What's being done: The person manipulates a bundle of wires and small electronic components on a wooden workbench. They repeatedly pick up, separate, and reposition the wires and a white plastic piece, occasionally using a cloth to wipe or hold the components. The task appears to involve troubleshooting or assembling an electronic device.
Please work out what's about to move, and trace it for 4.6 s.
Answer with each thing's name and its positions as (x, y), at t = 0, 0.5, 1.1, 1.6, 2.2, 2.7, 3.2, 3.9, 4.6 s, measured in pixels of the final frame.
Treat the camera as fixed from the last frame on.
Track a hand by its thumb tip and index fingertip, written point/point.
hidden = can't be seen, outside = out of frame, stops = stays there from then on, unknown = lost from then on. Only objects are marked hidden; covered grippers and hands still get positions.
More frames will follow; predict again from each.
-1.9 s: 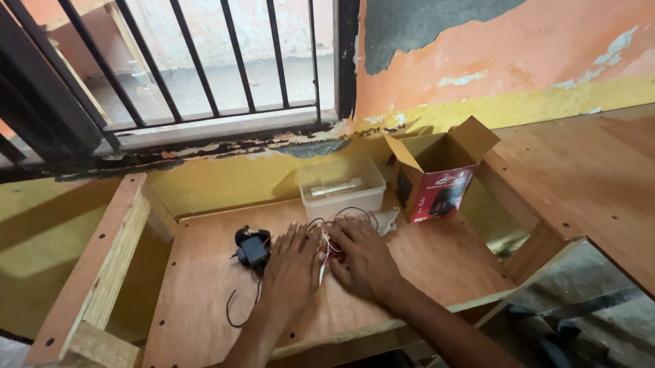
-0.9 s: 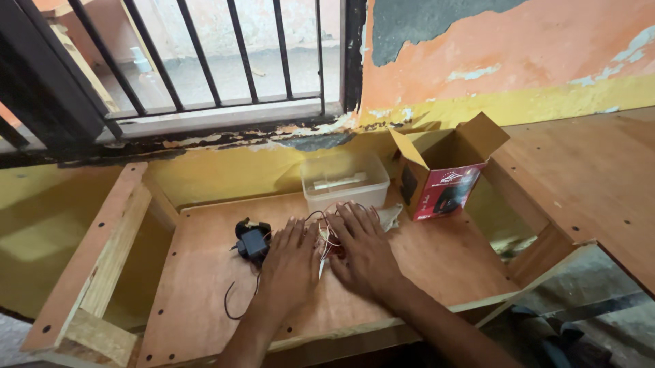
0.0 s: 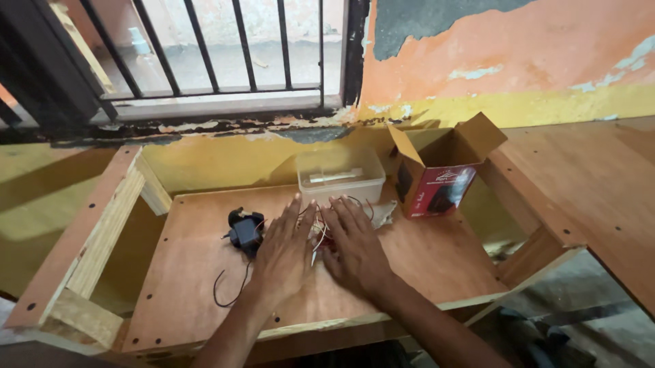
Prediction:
grey wiping cloth: (383, 214) (383, 214) (383, 214) (383, 214) (359, 223) (400, 198) (381, 232) (378, 236) (365, 244)
left hand: (311, 239)/(310, 204) (301, 239)/(300, 200) (315, 357)/(316, 328) outside (280, 294)/(253, 256) (275, 287)/(252, 260) (339, 295)/(339, 288) (350, 265)/(341, 258) (323, 266)/(316, 259)
right hand: (324, 249)/(327, 207) (324, 250)/(323, 217) (337, 281)/(336, 241) (377, 223)/(371, 210) (364, 233)/(368, 212) (397, 206)/(408, 195) (375, 243)/(382, 214) (374, 245)/(377, 224) (368, 251)/(365, 223)

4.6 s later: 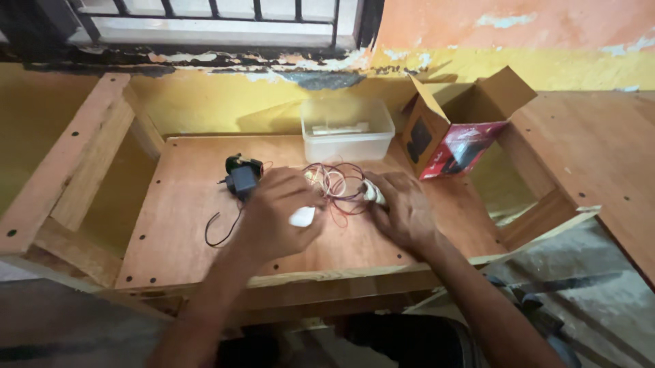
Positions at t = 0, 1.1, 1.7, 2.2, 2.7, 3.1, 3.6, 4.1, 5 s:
grey wiping cloth: (372, 192) (369, 191) (251, 222) (280, 197) (292, 199) (305, 151) (315, 147) (318, 171) (309, 173)
tangled bundle of wires with small components: (325, 182) (315, 185) (297, 186) (298, 183) (306, 191) (309, 177) (309, 181) (311, 184) (312, 186)
left hand: (326, 212)/(320, 204) (317, 210)/(319, 201) (295, 198)/(291, 182) (299, 200)/(296, 183) (308, 195)/(308, 179) (310, 164)/(307, 156) (306, 167)/(304, 162) (308, 170)/(309, 164) (308, 172)/(308, 160)
right hand: (370, 203)/(372, 173) (380, 197)/(385, 165) (327, 197)/(314, 192) (319, 203)/(311, 181) (324, 191)/(322, 175) (321, 159)/(318, 147) (325, 164)/(326, 161) (327, 165)/(324, 159) (319, 169)/(316, 164)

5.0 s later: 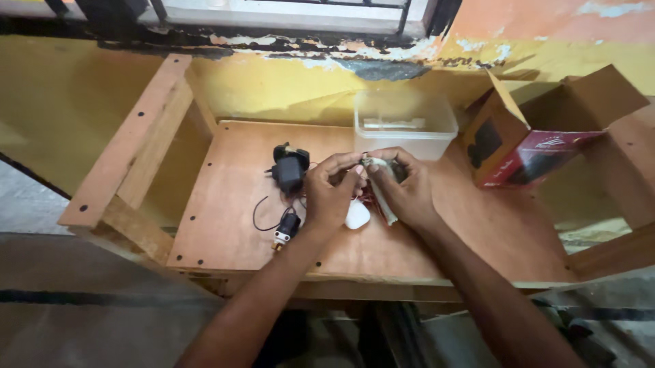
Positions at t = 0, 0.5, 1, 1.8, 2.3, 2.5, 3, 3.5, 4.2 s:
right hand: (373, 168)/(370, 162) (373, 163)/(373, 154) (380, 164)/(378, 150) (386, 159)/(386, 150) (382, 161)/(382, 156) (374, 170)/(372, 167) (379, 162)/(379, 158) (382, 160)/(380, 155) (386, 159)/(383, 155)

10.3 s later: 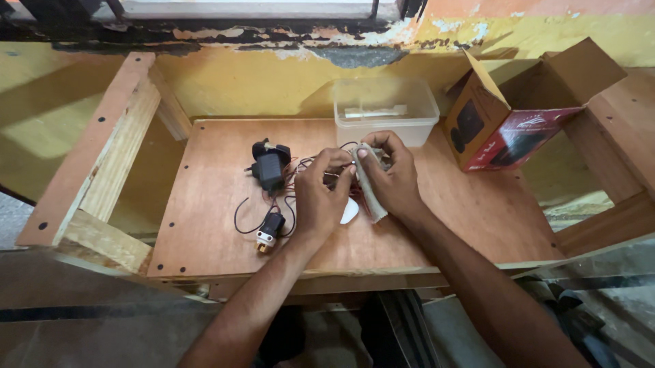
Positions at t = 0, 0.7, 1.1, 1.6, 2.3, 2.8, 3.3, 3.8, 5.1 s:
left hand: (352, 169)/(348, 160) (353, 172)/(351, 161) (350, 168)/(346, 158) (340, 161)/(339, 151) (338, 159)/(341, 151) (335, 159)/(336, 154) (345, 159)/(341, 152) (342, 157)/(342, 152) (342, 160)/(341, 146)
right hand: (361, 151)/(364, 146) (361, 152)/(363, 146) (358, 150)/(354, 155) (352, 161)/(351, 149) (353, 158)/(352, 152) (348, 166)/(349, 150) (354, 156)/(352, 147) (360, 152)/(362, 145) (352, 161)/(354, 149)

